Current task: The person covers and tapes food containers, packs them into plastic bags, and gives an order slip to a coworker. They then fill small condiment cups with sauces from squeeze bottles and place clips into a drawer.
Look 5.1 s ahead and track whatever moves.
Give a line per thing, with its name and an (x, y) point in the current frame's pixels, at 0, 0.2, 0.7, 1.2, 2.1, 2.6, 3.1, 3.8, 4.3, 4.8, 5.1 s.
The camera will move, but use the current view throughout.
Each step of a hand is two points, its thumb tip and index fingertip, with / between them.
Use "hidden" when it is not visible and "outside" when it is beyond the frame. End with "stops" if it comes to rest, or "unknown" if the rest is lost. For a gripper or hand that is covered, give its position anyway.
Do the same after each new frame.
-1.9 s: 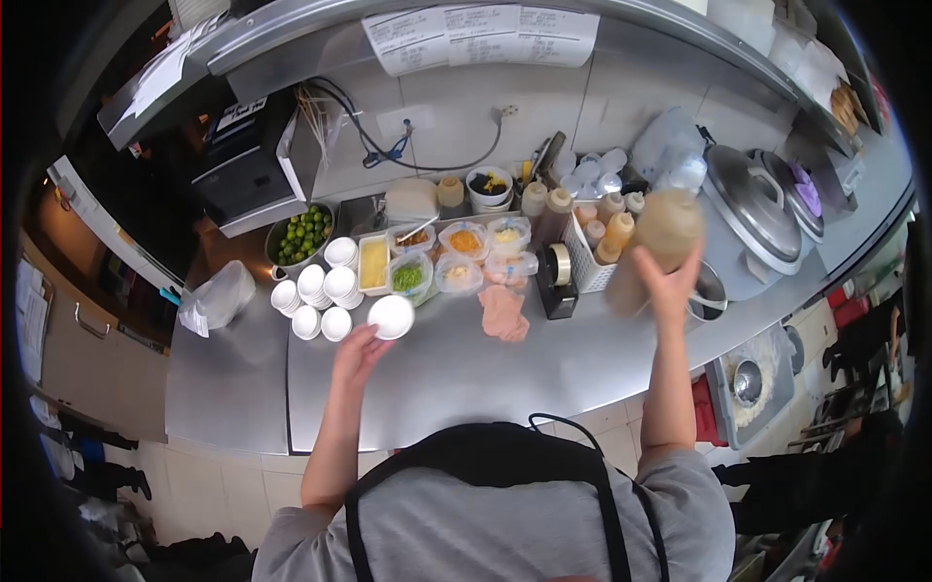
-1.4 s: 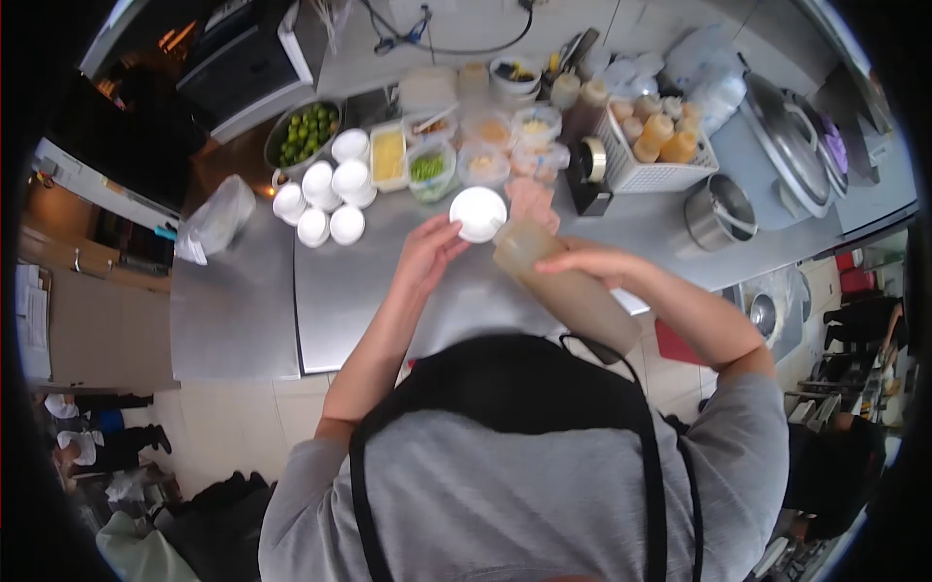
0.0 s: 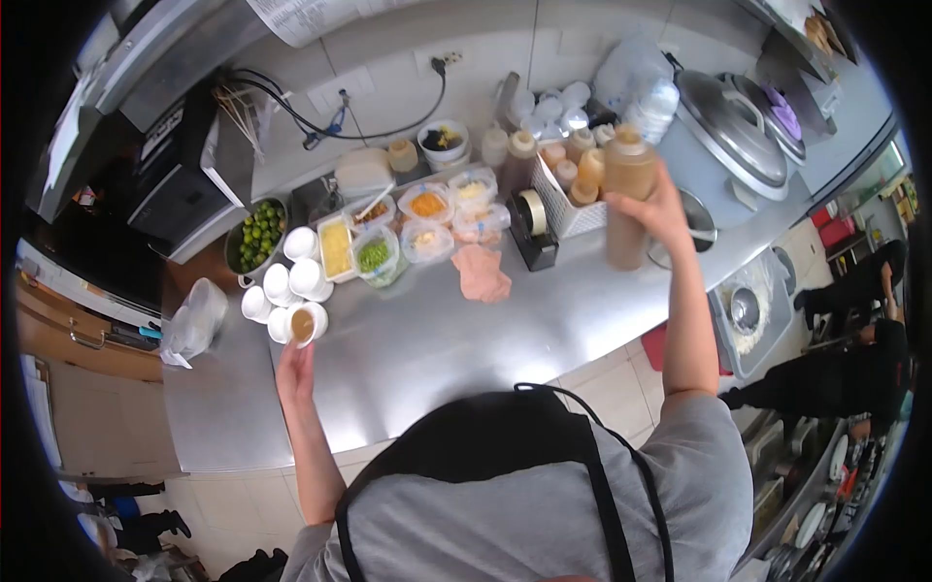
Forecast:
large squeeze bottle of brown sauce: (629, 198) (666, 146) (656, 165) stops
squeeze bottle of orange sauce: (590, 172) (590, 172) (590, 172) (590, 172) (590, 172) (590, 172) (641, 111) (578, 224) (533, 299) (487, 280) (477, 267)
small white condiment cup: (303, 323) (262, 370) (252, 357) stops
small white condiment cup: hidden hidden hidden hidden (367, 350) (365, 350) (364, 349) (376, 346) (395, 326) (408, 316) (410, 315)
left hand: (292, 339)/(294, 333) (258, 378)/(260, 374) (254, 374)/(254, 371) (270, 328)/(267, 331) (350, 348)/(349, 346) (347, 352)/(348, 348) (346, 351)/(348, 348) (359, 350)/(360, 345) (373, 332)/(378, 323) (381, 317)/(388, 309) (385, 316)/(391, 309)
right hand: (612, 195)/(631, 153) (644, 142)/(679, 122) (638, 160)/(660, 154) (662, 169)/(671, 163) (658, 151)/(661, 143) (605, 155)/(613, 134) (652, 97)/(696, 74) (629, 231)/(616, 220) (521, 303)/(552, 269) (486, 293)/(457, 267) (478, 270)/(445, 260)

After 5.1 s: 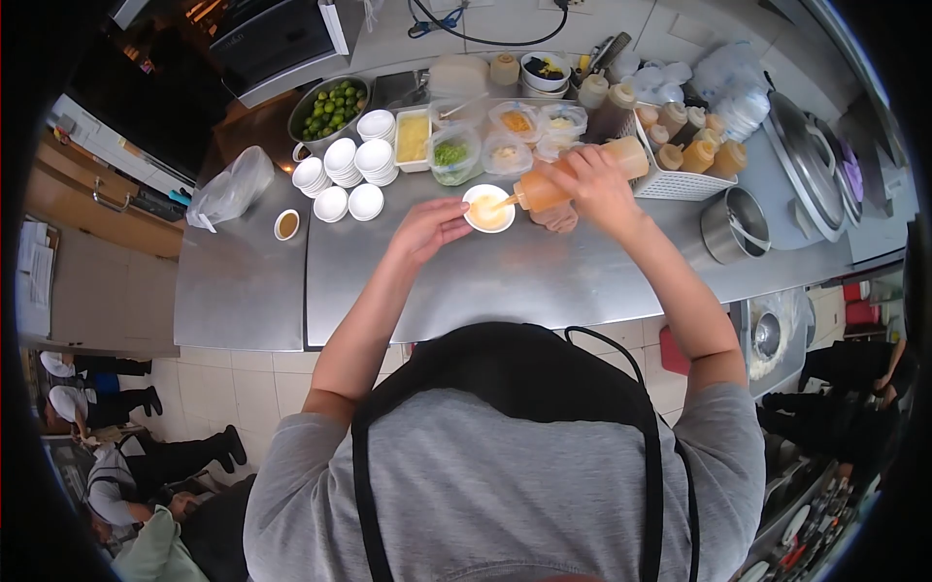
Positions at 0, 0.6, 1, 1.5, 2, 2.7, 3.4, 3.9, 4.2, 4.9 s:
squeeze bottle of orange sauce: (574, 178) (588, 195) (621, 180) (714, 118) (683, 141) stops
small white condiment cup: (488, 208) (501, 212) (492, 215) (433, 231) (428, 221) (426, 226) (442, 216) (428, 224) (404, 226) (283, 265)
pink cleaning cloth: (556, 218) (556, 218) (556, 218) (556, 218) (556, 218) (556, 218) (556, 218) (556, 218) (556, 218) (384, 222)
left hand: (464, 200)/(469, 198) (478, 202)/(482, 201) (466, 207)/(475, 204) (408, 230)/(415, 226) (405, 221)/(412, 219) (407, 226)/(410, 224) (419, 213)/(425, 210) (407, 222)/(415, 218) (378, 230)/(384, 226) (271, 270)/(273, 269)
right hand: (573, 180)/(547, 159) (589, 204)/(572, 175) (617, 181)/(632, 148) (720, 100)/(743, 101) (691, 134)/(713, 126) (452, 154)/(454, 155) (440, 193)/(437, 192) (436, 208)/(435, 209) (447, 202)/(438, 191) (395, 247)/(391, 236)

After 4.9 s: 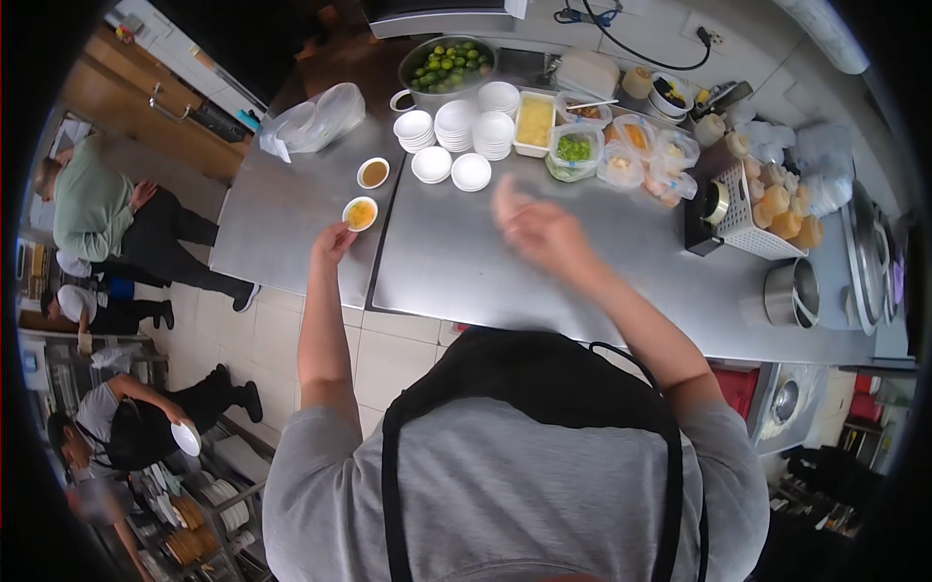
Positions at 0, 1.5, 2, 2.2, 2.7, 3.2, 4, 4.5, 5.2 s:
pink cleaning cloth: (508, 204) (611, 229) (748, 340) (771, 385) (742, 294) (769, 377) (717, 319) (711, 279) (630, 262)
brown clothespin clip: hidden hidden hidden hidden hidden hidden (343, 170) (343, 170) (327, 160)
left hand: (346, 216)/(348, 216) (317, 324)/(315, 326) (378, 352)/(376, 354) (393, 332)/(386, 333) (431, 325)/(420, 320) (473, 356)/(463, 356) (683, 344)/(698, 311) (470, 304)/(478, 288) (330, 171)/(333, 165)
right hand: (519, 234)/(517, 222) (610, 244)/(618, 227) (752, 337)/(758, 334) (780, 381)/(776, 379) (743, 296)/(755, 284) (771, 367)/(776, 364) (739, 310)/(733, 309) (701, 285)/(720, 270) (612, 260)/(626, 233)

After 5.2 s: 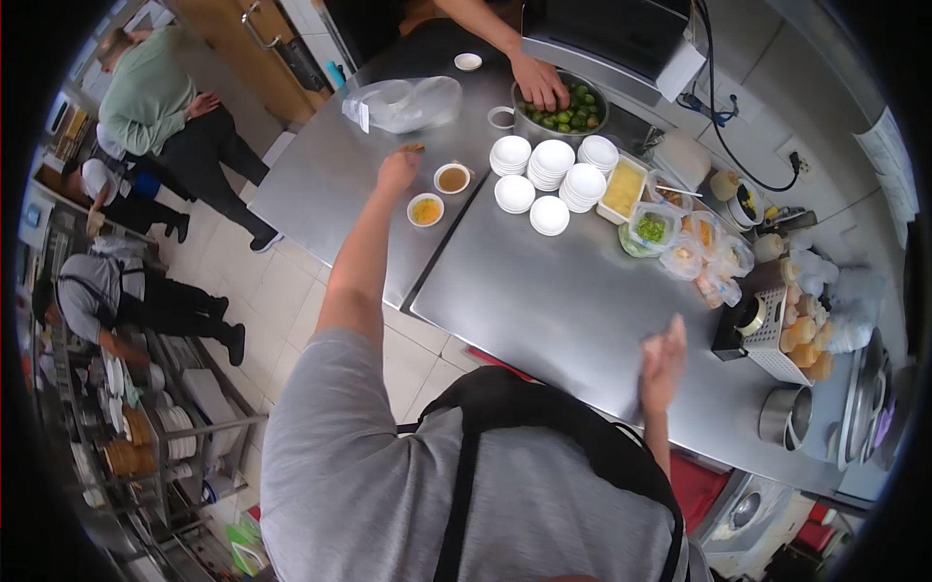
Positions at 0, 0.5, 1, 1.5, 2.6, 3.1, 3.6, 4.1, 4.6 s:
pink cleaning cloth: (664, 349) (699, 386) (699, 381) (491, 268) (705, 390) stops
yellow clothespin clip: (467, 169) (467, 169) (472, 147) (481, 163) (655, 483) (669, 472) (669, 460) (672, 451) (663, 448)
brown clothespin clip: (415, 148) (432, 155) (453, 165) (481, 177) (649, 502) (648, 467) (653, 435) hidden hidden
left hand: (412, 160)/(416, 155) (444, 154)/(450, 149) (460, 148)/(461, 145) (469, 181)/(475, 181) (648, 475)/(641, 472) (656, 461)/(652, 458) (654, 450)/(651, 448) (657, 446)/(653, 444) (649, 443)/(643, 440)
right hand: (655, 346)/(675, 325) (691, 374)/(708, 369) (688, 365)/(707, 359) (485, 293)/(488, 265) (645, 486)/(647, 474) (649, 456)/(650, 456) (653, 428)/(660, 425) (667, 426)/(666, 423) (667, 428)/(667, 426)

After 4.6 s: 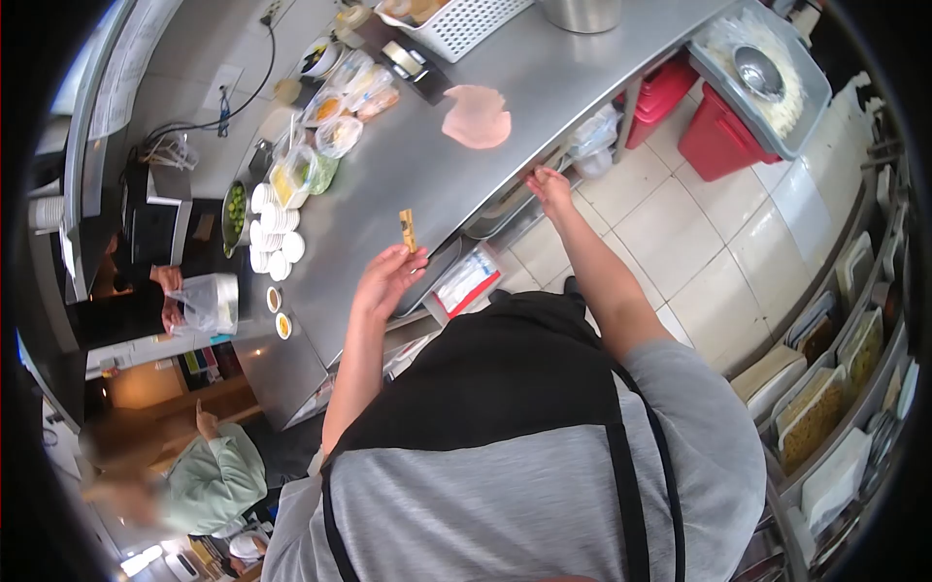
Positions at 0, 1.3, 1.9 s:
left hand: (403, 244)/(412, 244) (424, 342)/(419, 339) (424, 350)/(416, 347)
right hand: (536, 165)/(537, 164) (578, 124)/(577, 114) (585, 121)/(586, 110)

